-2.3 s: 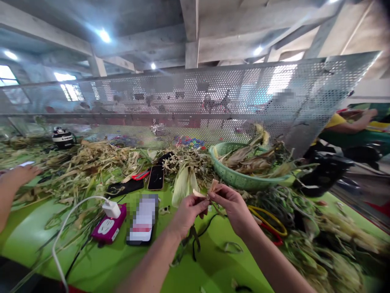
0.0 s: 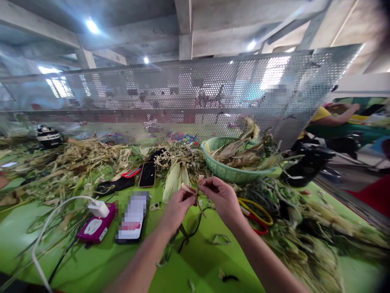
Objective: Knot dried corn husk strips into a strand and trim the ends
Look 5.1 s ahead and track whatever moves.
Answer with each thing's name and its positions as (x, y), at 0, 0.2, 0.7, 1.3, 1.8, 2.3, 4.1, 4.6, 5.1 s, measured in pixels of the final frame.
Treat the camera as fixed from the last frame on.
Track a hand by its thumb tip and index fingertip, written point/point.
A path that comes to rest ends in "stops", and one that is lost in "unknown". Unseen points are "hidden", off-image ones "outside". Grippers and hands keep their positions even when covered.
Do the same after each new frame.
knotted corn husk strand: (195, 201) (196, 201) (195, 200) (195, 199) (195, 199) (203, 198) (204, 213) (195, 219) (199, 205)
left hand: (198, 195)/(198, 194) (198, 198)/(199, 199) (197, 194)/(196, 196) (193, 190)/(197, 196) (194, 190)/(197, 197) (202, 203)/(200, 208) outside (207, 182)/(201, 169) (203, 188)/(203, 193)
right hand: (199, 187)/(202, 188) (199, 187)/(201, 190) (202, 183)/(204, 189) (200, 185)/(201, 189) (202, 183)/(205, 187) (213, 177)/(216, 181) (213, 181)/(215, 184) (204, 187)/(205, 187) (202, 184)/(205, 187)

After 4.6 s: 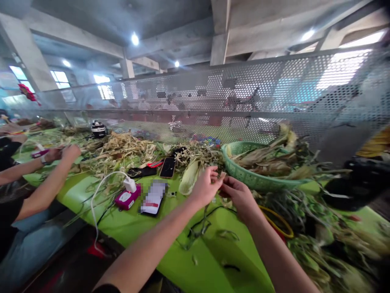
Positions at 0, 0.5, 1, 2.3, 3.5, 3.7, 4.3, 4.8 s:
knotted corn husk strand: (206, 210) (211, 200) (212, 198) (212, 204) (210, 208) stops
left hand: (222, 180)/(218, 169) (217, 186)/(217, 191) (215, 186)/(217, 189) (215, 189)/(214, 187) (215, 182)/(215, 186) (214, 183)/(215, 186) (213, 181)/(214, 184) (216, 184)/(216, 187)

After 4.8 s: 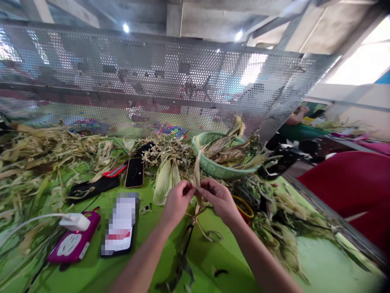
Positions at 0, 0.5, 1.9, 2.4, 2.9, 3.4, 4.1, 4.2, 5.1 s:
left hand: (197, 189)/(197, 191) (198, 189)/(200, 192) (197, 186)/(199, 186) (195, 189)/(196, 191) (189, 187)/(189, 191) (175, 175)/(175, 181) (199, 188)/(197, 191) (198, 189)/(198, 191) (178, 175)/(181, 177)
right hand: (198, 188)/(198, 187) (200, 188)/(202, 189) (206, 183)/(206, 184) (199, 188)/(202, 192) (202, 186)/(205, 191) (225, 174)/(225, 177) (200, 188)/(206, 194) (200, 189)/(207, 196) (223, 175)/(222, 176)

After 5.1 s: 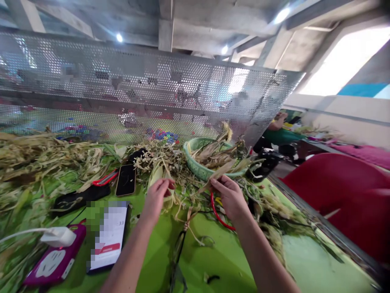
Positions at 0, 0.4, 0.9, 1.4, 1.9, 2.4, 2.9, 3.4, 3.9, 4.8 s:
knotted corn husk strand: (186, 225) (186, 225) (185, 227) (182, 225) (178, 231) (179, 232) (180, 229) (180, 231) (181, 230) (182, 228)
scissors with red and yellow handles: (221, 212) (221, 212) (221, 212) (221, 212) (221, 212) (222, 209) (233, 222) (220, 222) (223, 208) (233, 215)
left hand: (170, 181)/(173, 182) (194, 197)/(196, 199) (173, 182)/(172, 182) (173, 181)/(177, 180) (168, 178)/(170, 176) (182, 191)/(186, 187) (184, 191)/(184, 192) (193, 201)/(194, 203) (188, 200)/(192, 193) (177, 182)/(182, 188)
right hand: (212, 179)/(211, 180) (199, 187)/(200, 187) (202, 185)/(204, 189) (195, 188)/(196, 191) (219, 206)/(220, 203) (229, 217)/(222, 199) (224, 227)/(215, 202) (210, 228)/(207, 215) (225, 209)/(220, 195) (197, 188)/(191, 188)

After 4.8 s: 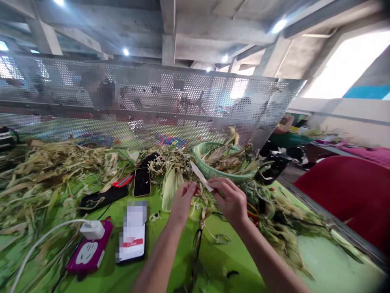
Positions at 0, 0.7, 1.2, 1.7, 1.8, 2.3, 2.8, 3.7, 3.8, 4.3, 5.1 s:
short pale corn husk strip: (200, 176) (194, 173) (190, 176) (192, 176) (193, 176) (194, 178) (196, 178) (189, 180) (189, 180) (192, 179) (203, 181)
left hand: (194, 182)/(197, 188) (198, 189)/(194, 190) (202, 192)/(194, 191) (202, 191)/(196, 190) (204, 192)/(197, 190) (203, 192)/(198, 190) (208, 195)/(202, 191) (200, 192)/(197, 189) (201, 192)/(197, 190) (202, 194)/(201, 192) (206, 195)/(204, 193)
right hand: (213, 188)/(208, 187) (202, 196)/(198, 194) (202, 194)/(202, 195) (204, 192)/(204, 192) (203, 192)/(205, 191) (204, 191)/(202, 191) (205, 189)/(206, 195) (202, 194)/(201, 192) (202, 195)/(199, 193) (202, 196)/(201, 195) (204, 193)/(204, 194)

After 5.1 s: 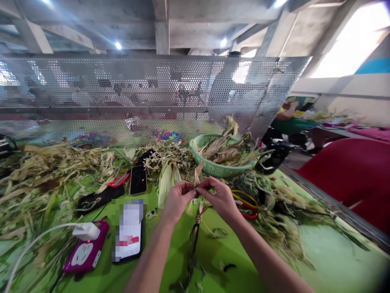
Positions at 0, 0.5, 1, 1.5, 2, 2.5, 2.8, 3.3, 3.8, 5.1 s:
short pale corn husk strip: (197, 176) (198, 182) (193, 175) (190, 175) (190, 176) (184, 174) (187, 172) (195, 170) (190, 175) (188, 174)

